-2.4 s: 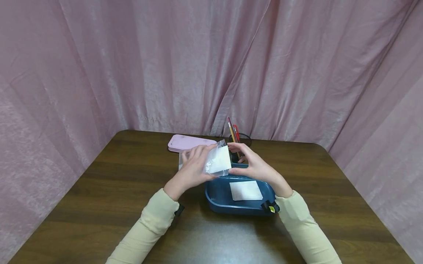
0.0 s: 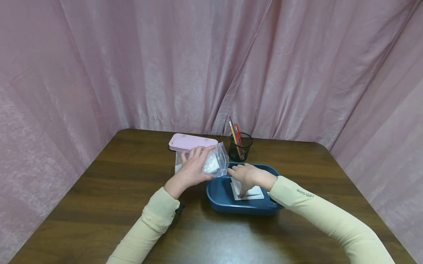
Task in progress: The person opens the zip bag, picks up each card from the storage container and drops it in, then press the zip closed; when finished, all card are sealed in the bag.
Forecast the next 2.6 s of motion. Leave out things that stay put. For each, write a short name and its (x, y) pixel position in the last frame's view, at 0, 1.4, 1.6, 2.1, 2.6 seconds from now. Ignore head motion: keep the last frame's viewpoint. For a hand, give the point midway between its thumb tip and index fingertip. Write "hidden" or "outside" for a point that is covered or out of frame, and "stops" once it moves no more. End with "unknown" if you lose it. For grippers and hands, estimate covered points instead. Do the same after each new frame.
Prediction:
white illustrated card: (245, 188) (245, 169) (244, 164) (245, 156) (241, 155)
right hand: (231, 186) (243, 164) (245, 159) (252, 153) (250, 152)

